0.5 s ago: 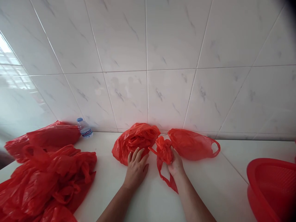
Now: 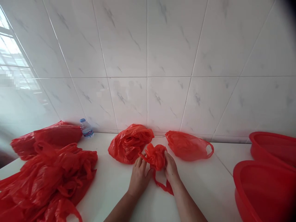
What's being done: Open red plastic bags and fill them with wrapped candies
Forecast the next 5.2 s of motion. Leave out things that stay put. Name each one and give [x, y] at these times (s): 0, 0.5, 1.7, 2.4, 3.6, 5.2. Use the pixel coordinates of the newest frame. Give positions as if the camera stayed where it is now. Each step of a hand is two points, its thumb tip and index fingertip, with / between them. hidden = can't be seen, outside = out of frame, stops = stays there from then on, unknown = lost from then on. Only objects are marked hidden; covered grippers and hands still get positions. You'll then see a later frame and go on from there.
red plastic bag: [156, 158] [157, 165] [156, 163] [159, 175] [163, 172] [160, 175]
left hand: [150, 167]/[150, 156] [143, 165]/[145, 170] [134, 163]/[136, 164] [143, 167]/[144, 171] [154, 184]/[159, 181] [148, 210]/[154, 189]
right hand: [166, 150]/[159, 152] [178, 165]/[178, 172] [181, 163]/[180, 162] [178, 167]/[175, 167] unknown

